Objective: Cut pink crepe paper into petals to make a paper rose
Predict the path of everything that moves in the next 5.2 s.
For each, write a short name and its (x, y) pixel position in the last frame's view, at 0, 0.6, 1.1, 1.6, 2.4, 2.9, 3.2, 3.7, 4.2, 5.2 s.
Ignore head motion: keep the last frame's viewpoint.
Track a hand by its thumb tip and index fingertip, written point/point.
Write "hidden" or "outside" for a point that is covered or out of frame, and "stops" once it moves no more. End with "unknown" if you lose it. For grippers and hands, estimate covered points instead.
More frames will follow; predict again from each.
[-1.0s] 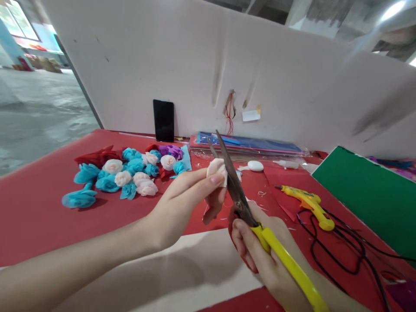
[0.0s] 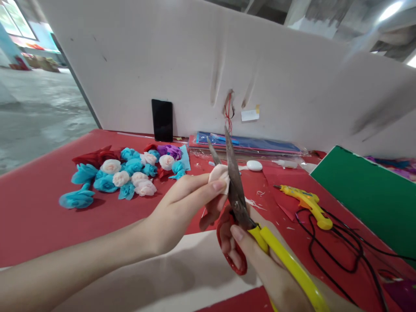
scissors with yellow and red handles: (245, 213) (246, 215) (248, 214) (248, 212) (280, 187) (276, 189) (279, 182) (279, 188) (279, 191) (291, 189)
folded pink crepe paper piece: (219, 178) (221, 177) (216, 173) (208, 174) (227, 208) (234, 219) (233, 216) (236, 215) (236, 220) (244, 209)
left hand: (227, 181)/(216, 216) (227, 181)/(215, 213) (220, 176)/(200, 206) (208, 176)/(185, 193) (238, 213)/(218, 250) (243, 225)/(213, 257) (240, 219)/(220, 253) (236, 216)/(217, 248) (238, 221)/(214, 253) (234, 199)/(258, 187)

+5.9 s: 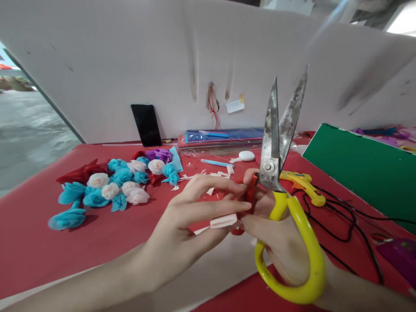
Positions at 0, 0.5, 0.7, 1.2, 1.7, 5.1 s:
scissors with yellow and red handles: (270, 184) (293, 180) (289, 175) (259, 177) (247, 181) (228, 229)
folded pink crepe paper piece: (224, 221) (227, 202) (228, 205) (226, 199) (219, 209) (197, 165)
left hand: (228, 215)/(255, 208) (227, 215)/(238, 199) (227, 221)/(236, 199) (212, 194)/(227, 198) (224, 190)/(208, 218) (187, 164)/(186, 189)
right hand: (229, 211)/(237, 193) (238, 207)/(258, 183) (238, 199)/(253, 181) (229, 190)/(238, 207) (222, 204)/(228, 212) (216, 227)/(210, 254)

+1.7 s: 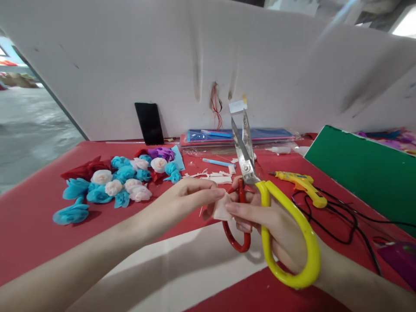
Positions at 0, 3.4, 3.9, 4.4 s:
scissors with yellow and red handles: (251, 180) (232, 226) hidden hidden
folded pink crepe paper piece: (222, 207) (202, 164) (200, 166) (209, 177)
left hand: (228, 189)/(212, 216) (192, 162)/(190, 186) (192, 165)/(190, 188) (201, 172)/(196, 194)
right hand: (225, 202)/(232, 211) (221, 224)/(213, 251) unknown

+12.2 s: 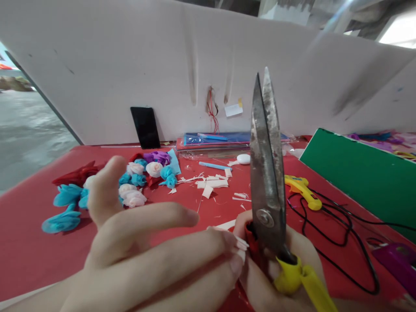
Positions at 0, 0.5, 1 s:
scissors with yellow and red handles: (272, 238) (272, 237) (240, 207)
folded pink crepe paper piece: (237, 244) (228, 240) (215, 227)
right hand: (224, 243)/(228, 249) (228, 243)/(229, 228) (217, 232)/(215, 266)

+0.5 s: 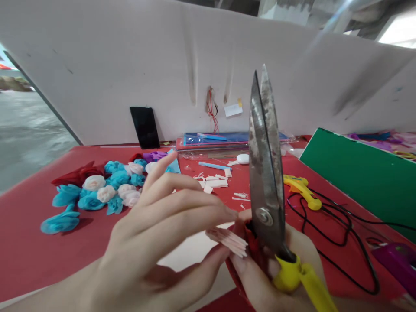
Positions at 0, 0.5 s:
scissors with yellow and red handles: (272, 237) (240, 207)
folded pink crepe paper piece: (228, 240) (215, 227)
left hand: (217, 241)/(234, 231) (218, 239)/(209, 254)
right hand: (227, 244)/(229, 228) (216, 233)/(215, 266)

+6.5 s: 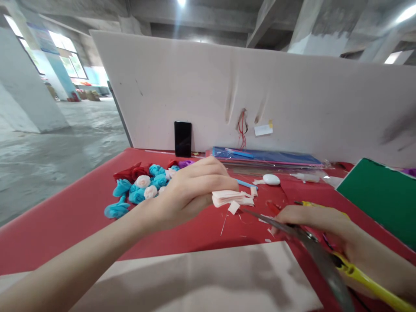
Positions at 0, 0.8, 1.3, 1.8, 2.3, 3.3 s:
scissors with yellow and red handles: hidden (322, 237) (322, 238) (325, 242) (322, 244) (323, 249)
folded pink crepe paper piece: (229, 198) (230, 207) (228, 206) (223, 194) (225, 201) (238, 204)
left hand: (225, 188)/(237, 200) (231, 195)/(243, 209) (232, 197)/(246, 211) (242, 203)/(245, 229) (245, 207)/(251, 236) (238, 212)/(247, 226)

